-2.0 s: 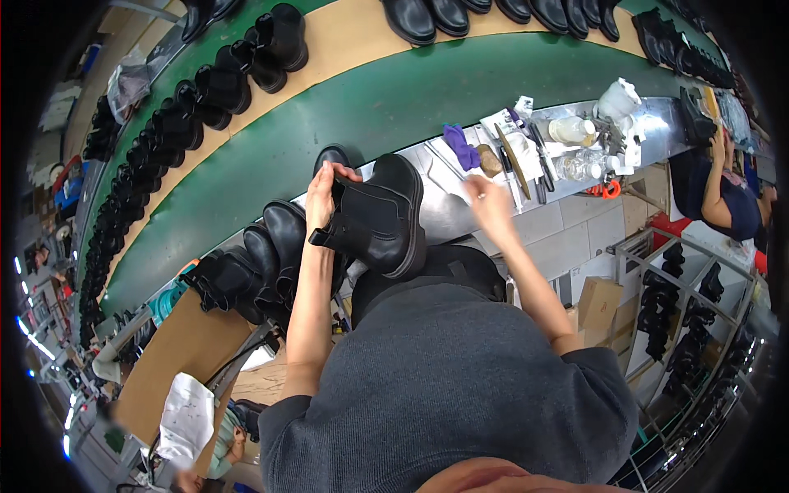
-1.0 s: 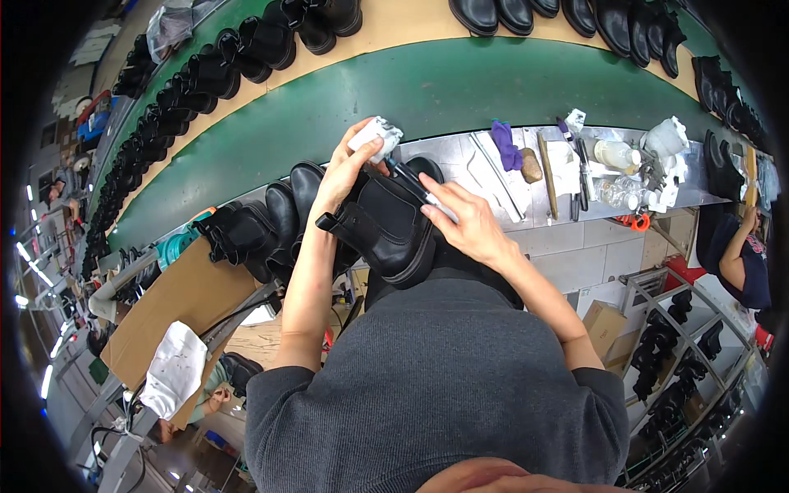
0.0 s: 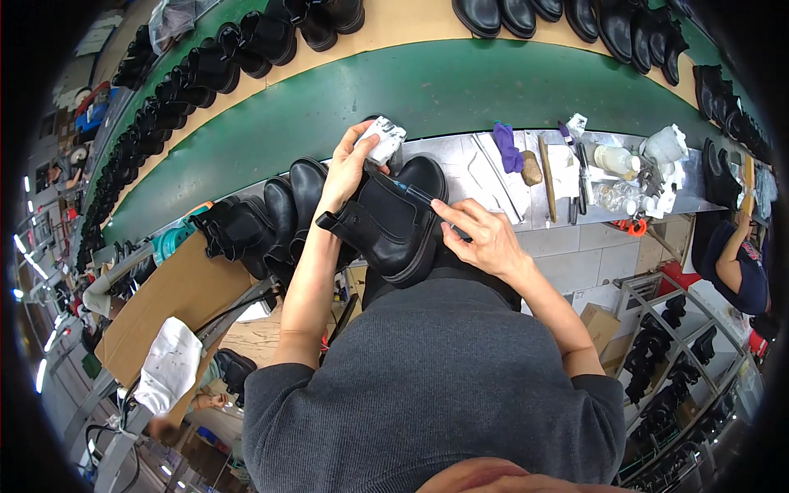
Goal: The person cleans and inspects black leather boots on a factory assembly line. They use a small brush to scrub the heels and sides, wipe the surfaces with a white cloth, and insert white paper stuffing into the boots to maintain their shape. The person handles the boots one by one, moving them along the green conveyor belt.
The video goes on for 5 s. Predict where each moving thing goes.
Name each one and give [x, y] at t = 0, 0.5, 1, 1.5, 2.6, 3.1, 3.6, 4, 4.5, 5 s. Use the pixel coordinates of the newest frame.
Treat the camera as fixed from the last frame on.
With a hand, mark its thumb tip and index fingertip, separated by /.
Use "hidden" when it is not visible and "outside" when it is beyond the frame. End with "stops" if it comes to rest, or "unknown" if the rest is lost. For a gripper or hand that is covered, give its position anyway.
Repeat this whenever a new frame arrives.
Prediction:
black leather ankle boot: [392, 226] [392, 224] [398, 224] [411, 224] [414, 223] [415, 224] [424, 223] stops
small black-handled brush: [423, 200] [432, 201] [449, 210] [465, 224] [488, 244] [489, 246] [487, 192] [480, 226] [482, 228] [492, 240]
small bottle wrapped in stained white paper: [383, 139] [383, 138] [390, 137] [403, 137] [397, 139] [399, 137] [429, 142] stops
left hand: [375, 136]/[380, 125] [376, 136]/[380, 124] [384, 134]/[386, 125] [401, 132]/[398, 122] [399, 134]/[396, 125] [402, 132]/[395, 126] [431, 136]/[430, 134] stops
right hand: [449, 227]/[436, 201] [457, 225]/[444, 203] [479, 239]/[465, 215] [493, 257]/[482, 230] [498, 277]/[494, 252] [498, 279]/[494, 254] [492, 223]/[493, 192] [489, 262]/[490, 231] [494, 261]/[492, 236] [504, 270]/[502, 246]

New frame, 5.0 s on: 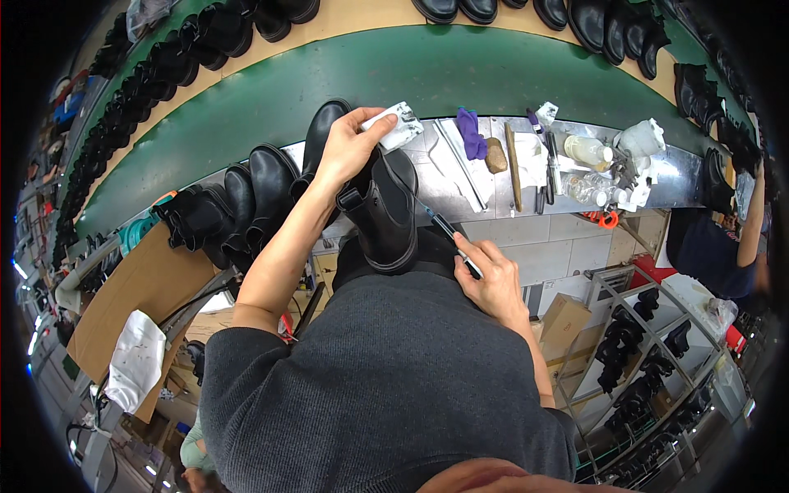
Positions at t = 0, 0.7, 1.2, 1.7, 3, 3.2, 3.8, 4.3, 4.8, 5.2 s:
black leather ankle boot: [383, 212] [454, 195] [427, 188] [394, 162] [430, 135] [413, 107] [351, 62] [357, 58] [383, 101] [386, 130]
black leather ankle boot: [320, 138] [320, 138] [320, 138] [334, 170] [308, 165] [333, 148] [282, 85] [296, 81] [316, 111] [335, 140]
small black-handled brush: [445, 227] [513, 172] stops
small bottle wrapped in stained white paper: [394, 126] [526, 129] stops
left hand: [392, 118]/[391, 116] [467, 74]/[488, 106] [283, 131]/[301, 137] [322, 149]/[316, 164] [298, 136]/[337, 138] [283, 127]/[307, 117] [262, 115]/[312, 98] [276, 117]/[321, 111] [292, 136]/[330, 113] [319, 164]/[360, 149]
right hand: [462, 259]/[460, 234] [527, 194]/[546, 177] [443, 203]/[456, 173] [442, 220]/[424, 188] [444, 105]/[419, 102] [415, 101]/[449, 68] [401, 80]/[397, 79] [405, 78]/[398, 83] [418, 122]/[401, 101] [399, 160]/[398, 132]

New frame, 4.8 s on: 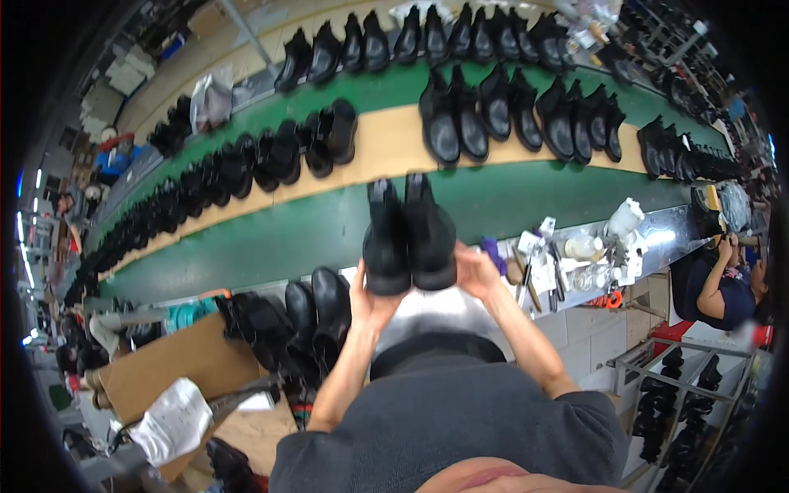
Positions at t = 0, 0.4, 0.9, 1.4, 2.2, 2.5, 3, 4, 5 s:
black leather ankle boot: [429, 234] [426, 259] [432, 248] [551, 177] hidden hidden [495, 18] hidden hidden
black leather ankle boot: [386, 240] [391, 265] [401, 261] [500, 152] [567, 107] [573, 112] [464, 2] hidden hidden
black leather ankle boot: [435, 37] [435, 37] [435, 37] [435, 37] [435, 37] [435, 41] [379, 1] [390, 270] [437, 277]
black leather ankle boot: [408, 37] [408, 37] [408, 37] [408, 37] [408, 37] [417, 46] [341, 17] [425, 262] [456, 244]
left hand: [360, 259]/[388, 244] [375, 286]/[406, 275] [390, 278]/[421, 273] [425, 179]/[428, 165] [430, 34]/[428, 8] [428, 26]/[422, 22] outside [409, 299]/[408, 295] [363, 266]/[404, 266]
right hand: [455, 249]/[440, 234] [438, 283]/[435, 260] [407, 268]/[433, 222] [539, 151]/[545, 141] [598, 117]/[605, 114] [605, 116]/[611, 111] outside [488, 163]/[476, 151] [474, 248]/[454, 262]

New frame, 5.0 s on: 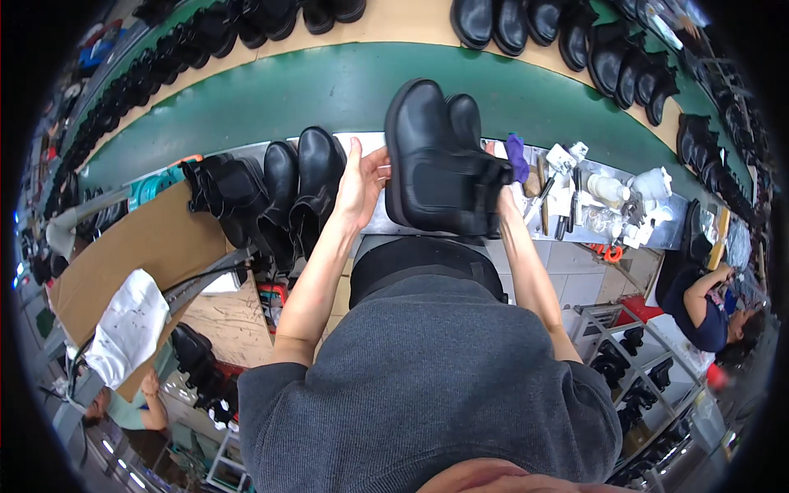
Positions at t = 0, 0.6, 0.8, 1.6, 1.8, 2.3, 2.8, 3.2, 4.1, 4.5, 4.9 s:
black leather ankle boot: [438, 166] [407, 129] [409, 123] [412, 132] [415, 136] [402, 78] [400, 84] [390, 131] [393, 182] [383, 190] [384, 197]
black leather ankle boot: [469, 136] [469, 133] [478, 126] [473, 129] [482, 131] [455, 79] [452, 81] [466, 90] [450, 178] [476, 185] [482, 185]
left hand: [351, 135]/[402, 145] [391, 129]/[424, 127] [375, 119]/[423, 130] [386, 131]/[381, 119] [379, 160]/[375, 109] [368, 103]/[401, 108] [365, 109]/[394, 116] [361, 154]/[393, 147] [413, 162]/[372, 111] [399, 142]/[373, 110] [396, 130]/[381, 117]
right hand: [490, 145]/[460, 155] [499, 134]/[501, 120] [508, 128]/[494, 116] [494, 116]/[500, 110] [497, 112]/[505, 104] [491, 91]/[466, 102] [487, 94]/[463, 108] [499, 108]/[470, 116] [424, 171]/[464, 128] [452, 147]/[452, 138] [452, 129]/[446, 140]

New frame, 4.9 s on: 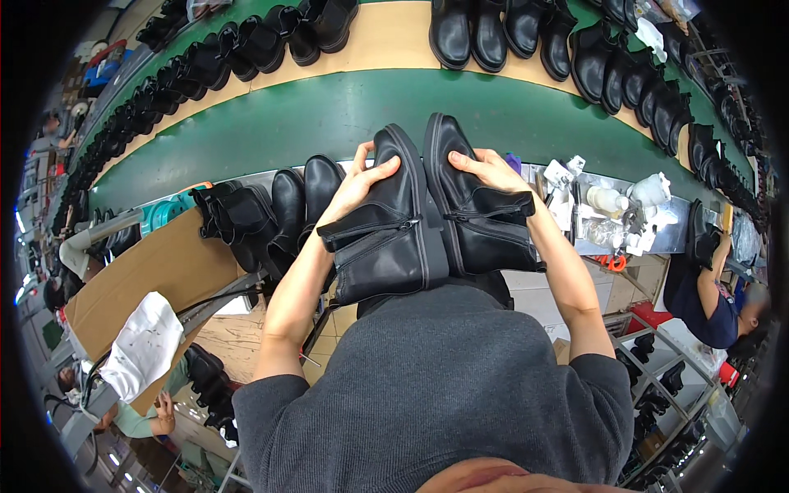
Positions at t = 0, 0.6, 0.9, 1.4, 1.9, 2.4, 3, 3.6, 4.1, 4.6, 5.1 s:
black leather ankle boot: [388, 222] [374, 179] [370, 190] [387, 191] [393, 117] [386, 109] [372, 136] [397, 146] [393, 132] [364, 18] [360, 17]
black leather ankle boot: [481, 207] [495, 167] [492, 174] [434, 180] [432, 106] [435, 102] [439, 123] [454, 144] [440, 124] [395, 15] [392, 14]
black leather ankle boot: [450, 31] [450, 31] [450, 31] [450, 31] [450, 31] [450, 31] [450, 31] [450, 31] [450, 31] [450, 31] outside
black leather ankle boot: [488, 33] [488, 33] [488, 33] [488, 33] [488, 33] [488, 33] [488, 33] [488, 33] [488, 33] [488, 33] [466, 9]
left hand: [397, 158]/[383, 144] [358, 124]/[422, 123] [352, 120]/[409, 140] [366, 170]/[388, 172] [362, 126]/[396, 131] [354, 126]/[389, 129] [347, 149]/[369, 141] [376, 195]/[365, 126] [376, 126]/[352, 122] [327, 14]/[356, 21] [329, 87]/[348, 90]
right hand: [451, 155]/[446, 165] [503, 103]/[434, 113] [491, 105]/[446, 131] [457, 157]/[449, 177] [470, 124]/[462, 132] [476, 131]/[466, 137] [469, 163]/[479, 130] [486, 143]/[483, 120] [457, 123]/[438, 125] [401, 20]/[401, 24] [456, 11]/[464, 4]

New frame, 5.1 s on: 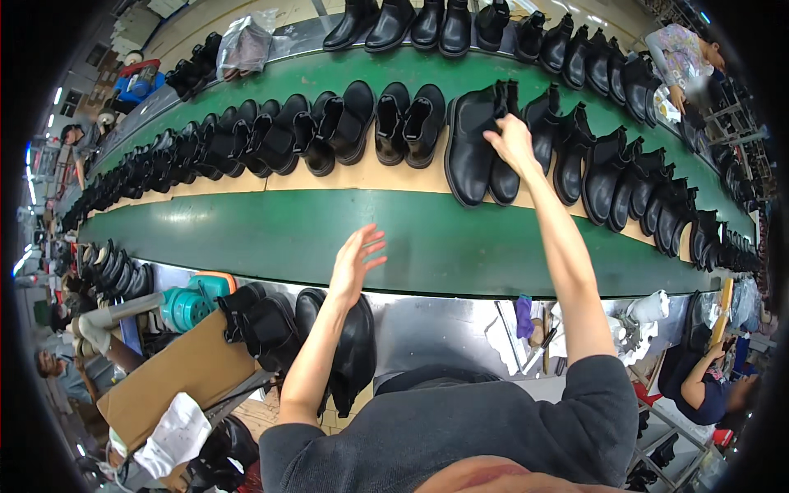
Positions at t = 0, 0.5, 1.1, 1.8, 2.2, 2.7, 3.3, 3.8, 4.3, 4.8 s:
black leather ankle boot: [472, 145] [448, 317] stops
black leather ankle boot: [504, 166] [408, 312] [399, 324] stops
small black-handled brush: [546, 341] [546, 340] [545, 338] [457, 195] [440, 157] [436, 157] [435, 156] [434, 157] [501, 267] [544, 340]
small bottle wrapped in stained white paper: [563, 315] [563, 315] [563, 315] [371, 196] [424, 185] [419, 185] [416, 180] [403, 175] [483, 220] [546, 313]
left hand: [358, 232]/[375, 227] [375, 270]/[385, 259] [404, 261]/[410, 250] [371, 193]/[381, 179] [415, 178]/[431, 168] [410, 176]/[428, 167] [407, 174]/[426, 165] [392, 160]/[415, 162] [394, 196]/[404, 192] [374, 295]/[385, 298]
right hand: [489, 136]/[498, 128] [458, 350]/[456, 344] [537, 344]/[546, 348] [456, 213]/[462, 193] [438, 167]/[446, 155] [437, 165]/[444, 156] [433, 162]/[441, 161] [437, 162]/[440, 160] [501, 296]/[508, 272] [476, 323]/[488, 311]

